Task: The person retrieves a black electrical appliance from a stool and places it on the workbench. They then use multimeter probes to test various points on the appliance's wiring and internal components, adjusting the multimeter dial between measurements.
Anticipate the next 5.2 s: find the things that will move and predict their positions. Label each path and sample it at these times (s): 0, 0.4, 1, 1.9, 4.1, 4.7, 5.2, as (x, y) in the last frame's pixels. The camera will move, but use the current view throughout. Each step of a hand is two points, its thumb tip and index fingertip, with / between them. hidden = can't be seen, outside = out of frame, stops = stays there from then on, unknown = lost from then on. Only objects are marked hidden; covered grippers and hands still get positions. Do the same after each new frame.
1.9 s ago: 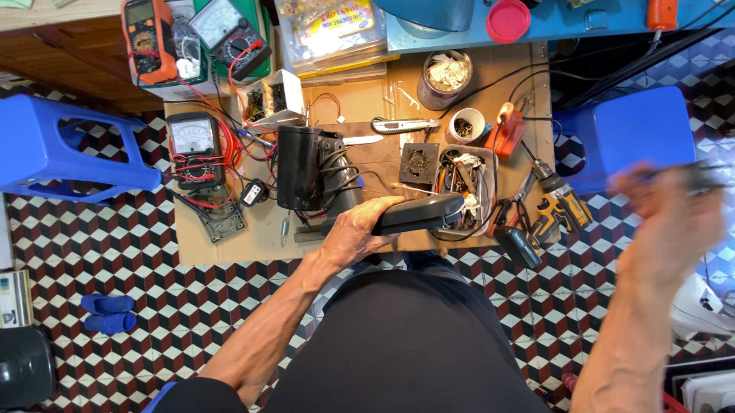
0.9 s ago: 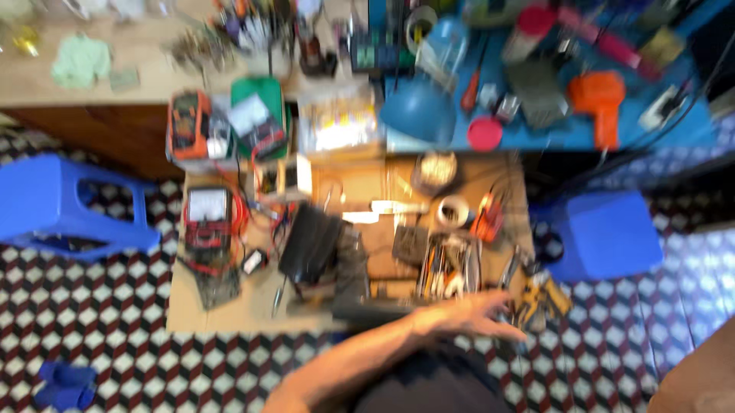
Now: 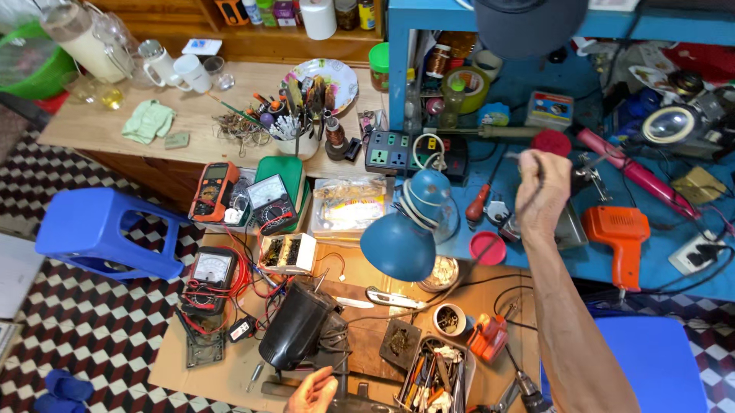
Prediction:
black power plug with cord: (525, 157) (461, 136) (449, 135) (446, 136) hidden hidden (485, 325)
left hand: (335, 380)/(329, 365) (370, 398)/(368, 382) (367, 375)/(365, 360) (395, 375)/(393, 357) (309, 341)/(278, 317) (310, 343)/(279, 318) (329, 345)/(314, 322)
right hand: (527, 154)/(532, 150) (460, 137)/(462, 130) (445, 137)/(449, 132) (445, 137)/(442, 134) unknown

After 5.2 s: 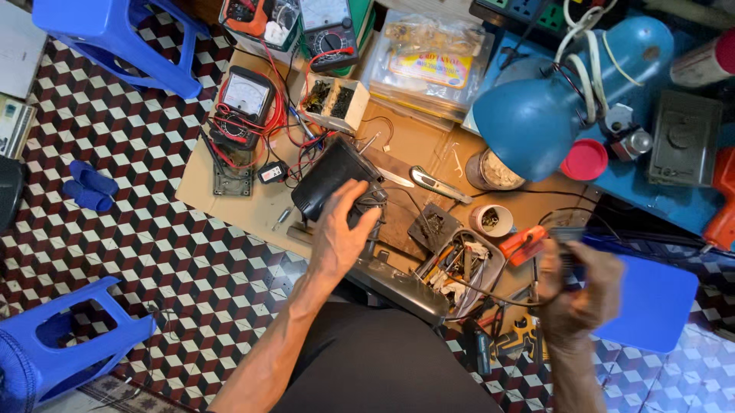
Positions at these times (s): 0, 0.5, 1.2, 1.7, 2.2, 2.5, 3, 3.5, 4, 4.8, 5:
black power plug with cord: (565, 243) (413, 241) (286, 210) (246, 206) (225, 214) (227, 214) (232, 201) (300, 122) (271, 120) (286, 135) (282, 136)
red multimeter probe: hidden hidden hidden hidden hidden hidden (288, 95) (297, 91) (306, 110) (359, 116) (369, 128)
black multimeter probe: hidden hidden hidden hidden hidden hidden hidden hidden hidden (350, 150) (371, 162)
left hand: (376, 215)/(363, 187) (400, 238)/(416, 233) (287, 195)/(295, 203) (244, 186)/(255, 190) (221, 197)/(237, 202) (223, 196)/(243, 200) (233, 179)/(244, 190) (310, 124)/(310, 118) (269, 89)/(282, 94) (306, 133)/(311, 139) (300, 136)/(302, 138)
right hand: (552, 244)/(578, 245) (402, 256)/(425, 252) (388, 276)/(402, 261) (382, 229)/(390, 217) (300, 146)/(306, 140) (290, 141)/(293, 137) (271, 72)/(289, 72) (296, 60)/(292, 69) (325, 99)/(304, 104) (358, 147)/(370, 116) (399, 155)/(405, 134)

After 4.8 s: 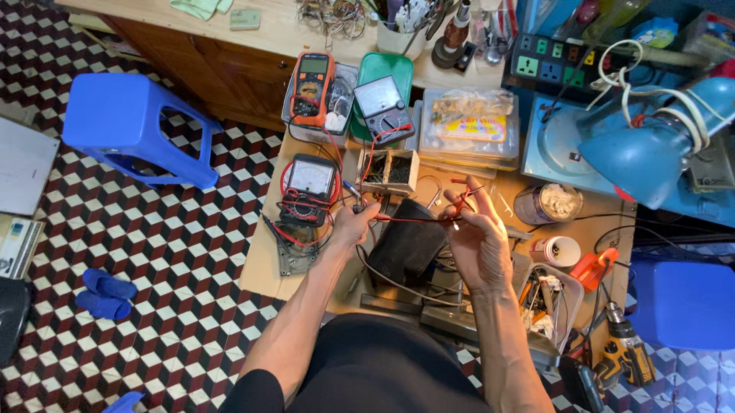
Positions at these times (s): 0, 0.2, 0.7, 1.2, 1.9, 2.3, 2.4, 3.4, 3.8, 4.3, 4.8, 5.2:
black power plug with cord: (358, 208) (353, 209) (360, 209) (399, 223) (383, 219) (396, 227) (396, 228) (389, 239) (389, 243) (402, 236) (393, 232) (398, 237)
red multimeter probe: (462, 181) (464, 189) (477, 211) (418, 238) (392, 243) (406, 254) (406, 255) (425, 245) (426, 248) (421, 252) (421, 255) (422, 268)
black multimeter probe: (457, 211) (471, 218) (488, 202) (441, 223) (421, 236) (425, 235) (424, 236) (437, 238) (437, 241) (429, 244) stops
left hand: (379, 202)/(380, 207) (373, 206)/(371, 207) (382, 203)/(376, 203) (421, 219)/(423, 209) (408, 211)/(409, 214) (418, 219)/(421, 224) (418, 219)/(421, 225) (391, 215)/(408, 219) (390, 218)/(410, 226) (402, 221)/(409, 234) (411, 232)/(408, 235) (414, 242)/(412, 242)
right hand: (471, 208)/(468, 179) (506, 209)/(497, 189) (487, 228)/(479, 220) (443, 246)/(434, 236) (427, 255)/(424, 240) (416, 238)/(417, 224) (415, 237)/(418, 225) (427, 240)/(424, 233) (426, 242)/(424, 236) (419, 247)/(416, 240) (425, 247)/(421, 239) (426, 239)/(419, 233)

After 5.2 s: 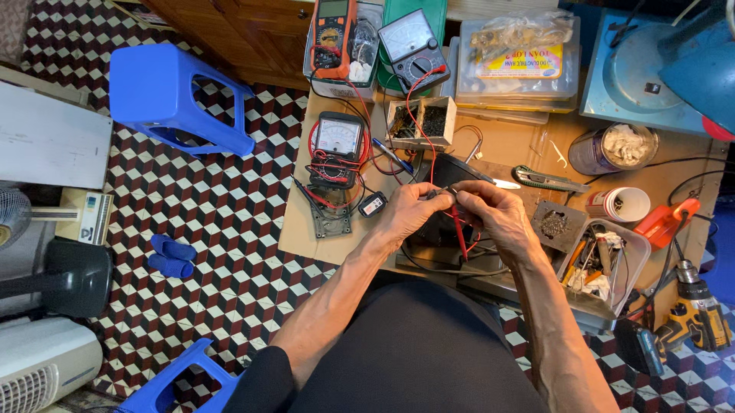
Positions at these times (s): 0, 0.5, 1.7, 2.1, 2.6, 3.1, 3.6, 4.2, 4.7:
black power plug with cord: (432, 195) (432, 197) (432, 198) (433, 197) (437, 197) (429, 182) (422, 177) (425, 172) (425, 164)
red multimeter probe: (458, 227) (450, 234) (447, 238) (448, 236) (453, 235) (453, 215) (449, 209) (451, 205) (454, 192)
black multimeter probe: (465, 198) (462, 203) (463, 205) (464, 204) (466, 204) (462, 186) (456, 183) (458, 180) (462, 166)
left hand: (449, 199)/(448, 200) (447, 205)/(444, 208) (445, 207)/(441, 209) (445, 206)/(443, 206) (450, 203)/(447, 205) (444, 187)/(440, 190) (438, 176)/(435, 181) (440, 171)/(436, 177) (443, 165)/(442, 170)
right hand: (463, 196)/(456, 190) (457, 201)/(450, 195) (455, 198)/(448, 198) (455, 198)/(449, 197) (459, 198)/(452, 197) (455, 182)/(446, 182) (450, 180)/(441, 179) (451, 177)/(443, 177) (456, 163)/(447, 166)

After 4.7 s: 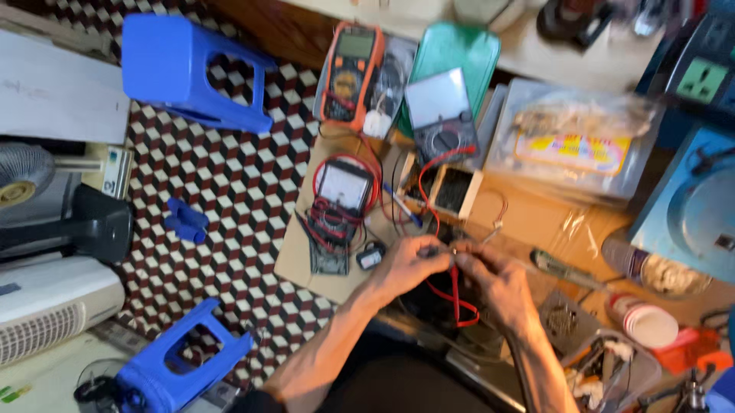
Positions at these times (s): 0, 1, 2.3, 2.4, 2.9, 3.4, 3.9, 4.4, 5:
black power plug with cord: (430, 251) (437, 255) (440, 259) (440, 259) (439, 259) (440, 260) (438, 260) (442, 259) (482, 288)
red multimeter probe: (455, 291) (455, 293) (455, 297) (455, 297) (454, 298) (454, 300) (454, 300) (460, 299) (529, 317)
black multimeter probe: (471, 262) (473, 266) (475, 268) (476, 269) (474, 268) (475, 269) (473, 269) (479, 268) (543, 328)
left hand: (448, 262)/(447, 261) (454, 268)/(448, 266) (454, 273)/(448, 270) (454, 273)/(447, 270) (456, 273)/(448, 271) (456, 271)/(449, 268) (453, 271)/(448, 268) (457, 271)/(451, 266) (490, 285)/(502, 281)
right hand: (463, 260)/(454, 254) (465, 261)/(458, 258) (467, 265)/(459, 264) (467, 266)/(459, 266) (466, 264)/(459, 260) (468, 264)/(459, 262) (468, 263)/(459, 259) (470, 263)/(461, 259) (532, 311)/(531, 297)

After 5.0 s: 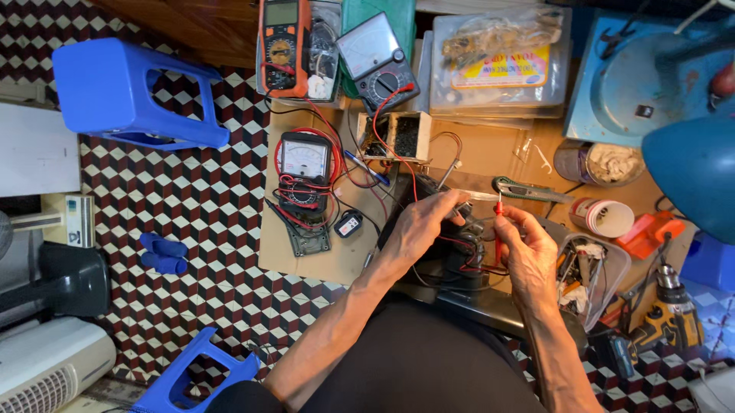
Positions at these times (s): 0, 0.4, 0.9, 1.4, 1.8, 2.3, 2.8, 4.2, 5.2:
black power plug with cord: (448, 208) (475, 231) (488, 249) (484, 252) (481, 253) (478, 256) stops
red multimeter probe: (498, 227) (531, 256) (531, 269) (523, 278) (517, 277) (514, 279) (502, 290) (488, 292) (492, 291)
black multimeter probe: (512, 233) (547, 262) (556, 272) (547, 281) (541, 280) (538, 283) (527, 253) (500, 263) (500, 257)
left hand: (453, 199)/(465, 199) (500, 239)/(486, 212) (516, 259)/(495, 233) (504, 262)/(498, 247) (500, 262)/(494, 249) (498, 256)/(490, 250) (491, 261)/(487, 260) (487, 268)/(476, 260) (488, 268)/(480, 261)
right hand: (499, 220)/(496, 210) (533, 249)/(525, 233) (532, 266)/(520, 245) (522, 273)/(508, 256) (515, 274)/(503, 256) (512, 278)/(503, 257) (546, 234)/(526, 212) (491, 258)/(482, 252) (493, 253)/(483, 245)

